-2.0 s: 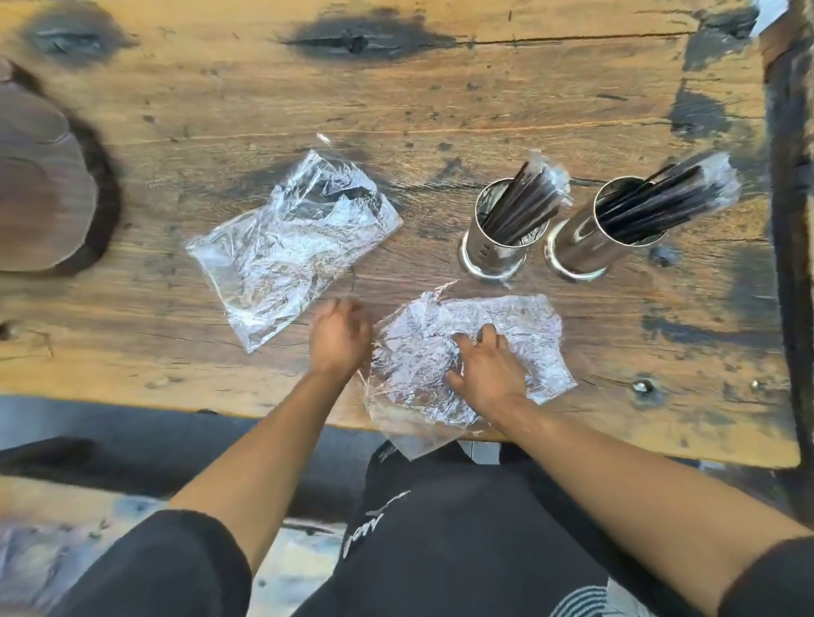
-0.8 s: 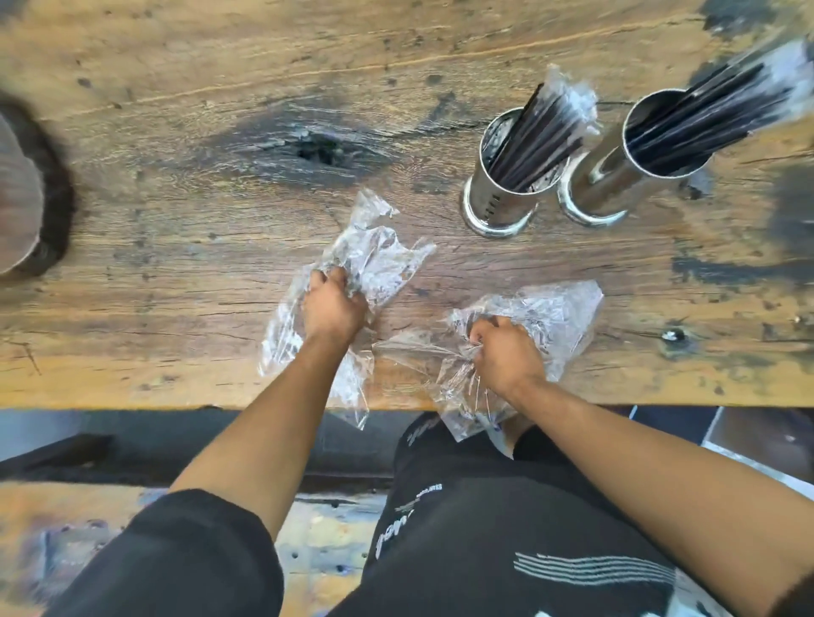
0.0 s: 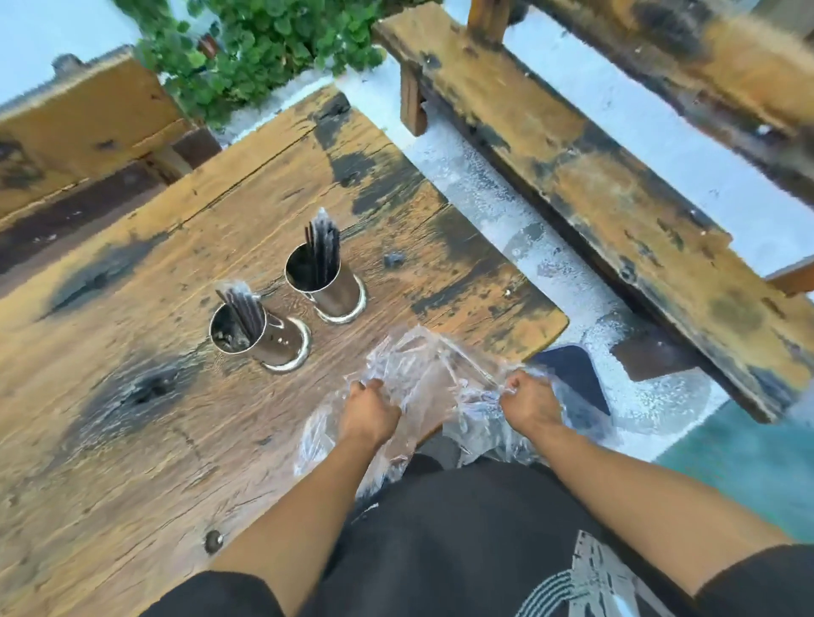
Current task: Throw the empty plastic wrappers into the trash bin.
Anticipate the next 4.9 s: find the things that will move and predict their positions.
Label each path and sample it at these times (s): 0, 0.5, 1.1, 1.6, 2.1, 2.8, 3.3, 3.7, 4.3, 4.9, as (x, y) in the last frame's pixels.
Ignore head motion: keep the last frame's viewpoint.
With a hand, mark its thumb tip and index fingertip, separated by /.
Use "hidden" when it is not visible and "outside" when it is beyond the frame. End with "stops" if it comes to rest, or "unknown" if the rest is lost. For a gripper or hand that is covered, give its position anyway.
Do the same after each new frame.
clear plastic wrapper: (375, 407) (439, 370) (545, 382) (563, 391) (585, 388) (555, 379) (545, 376) (560, 373) (554, 377) (554, 377)
clear plastic wrapper: (509, 413) (566, 442) (638, 454) (656, 461) (625, 434) (577, 411) (568, 407) (583, 411) (599, 398) (599, 398)
left hand: (392, 407)/(382, 385) (438, 375)/(429, 345) (566, 381)/(555, 362) (580, 378)/(580, 378) (592, 378)/(593, 378) (566, 384)/(561, 384) (550, 387)/(547, 384) (560, 376)/(562, 379) (564, 374)/(564, 369) (572, 385)/(558, 387)
right hand: (511, 397)/(513, 392) (576, 432)/(583, 426) (661, 476)/(671, 466) (671, 490)/(681, 487) (609, 429)/(616, 436) (572, 410)/(573, 404) (553, 405)/(553, 402) (570, 410)/(567, 406) (567, 400)/(567, 398) (580, 408)/(581, 416)

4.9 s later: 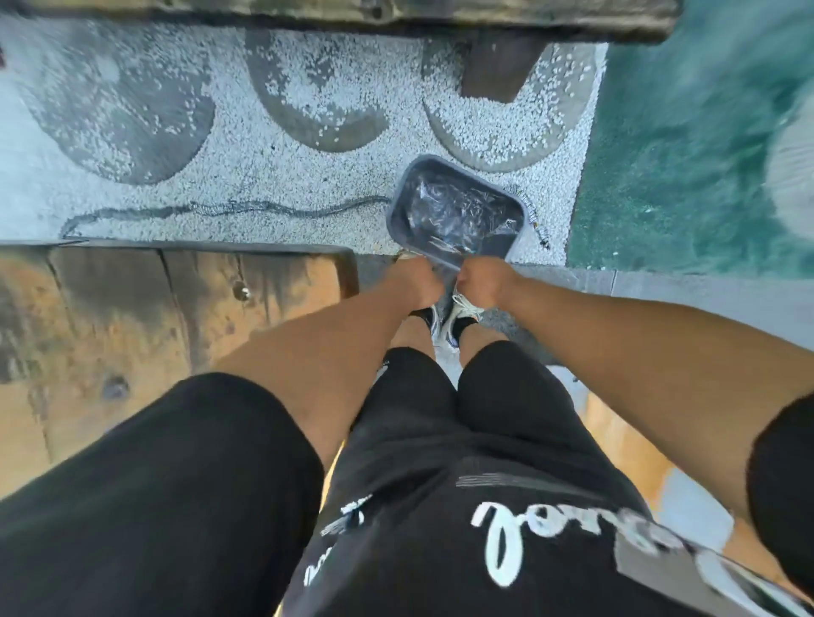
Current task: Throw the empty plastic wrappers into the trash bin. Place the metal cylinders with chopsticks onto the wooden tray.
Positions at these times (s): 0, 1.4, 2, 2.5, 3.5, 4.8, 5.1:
metal cylinder with brown chopsticks: (114, 606) (114, 606) (114, 606) (114, 606) outside outside outside
metal cylinder with black chopsticks: hidden (74, 531) (74, 531) (74, 531) (72, 553) outside outside
left hand: (434, 277)/(426, 285) (310, 568)/(331, 563) (284, 608)/(295, 604) (176, 616)/outside outside outside outside
right hand: (465, 282)/(472, 292) (312, 493)/(331, 462) (267, 539)/(286, 515) (176, 538)/(129, 469) (99, 595)/(83, 517) outside outside

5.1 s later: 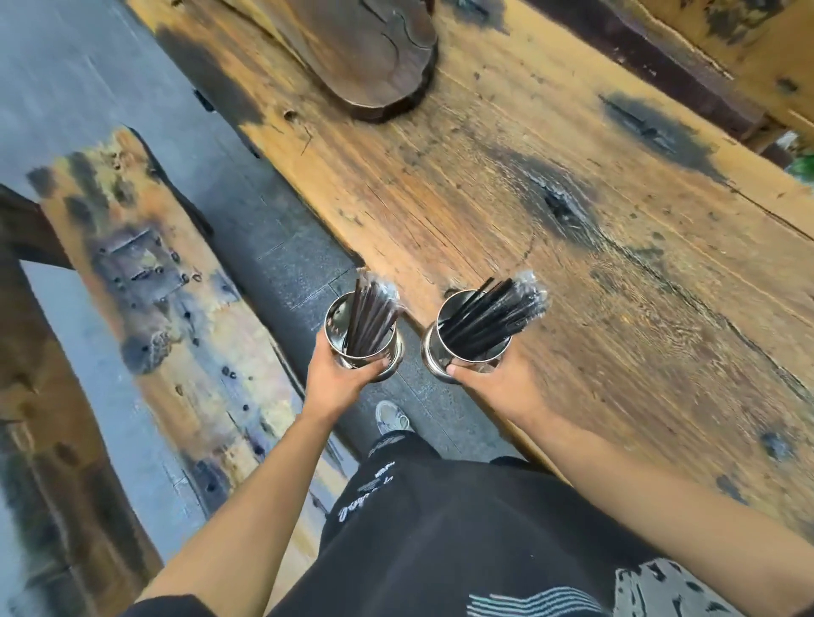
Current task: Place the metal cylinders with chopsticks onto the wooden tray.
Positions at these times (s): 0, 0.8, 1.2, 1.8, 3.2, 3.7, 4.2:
metal cylinder with brown chopsticks: (364, 333) (239, 246) (202, 159) (192, 63) outside outside outside
metal cylinder with black chopsticks: (467, 335) (314, 212) (276, 131) (252, 52) outside outside outside
left hand: (385, 363)/(347, 325) (261, 258)/(230, 242) (223, 168)/(197, 160) (206, 78)/(186, 63) outside outside outside
right hand: (441, 365)/(471, 331) (299, 236)/(321, 219) (264, 154)/(286, 146) (236, 70)/(265, 64) outside outside outside/(331, 9)

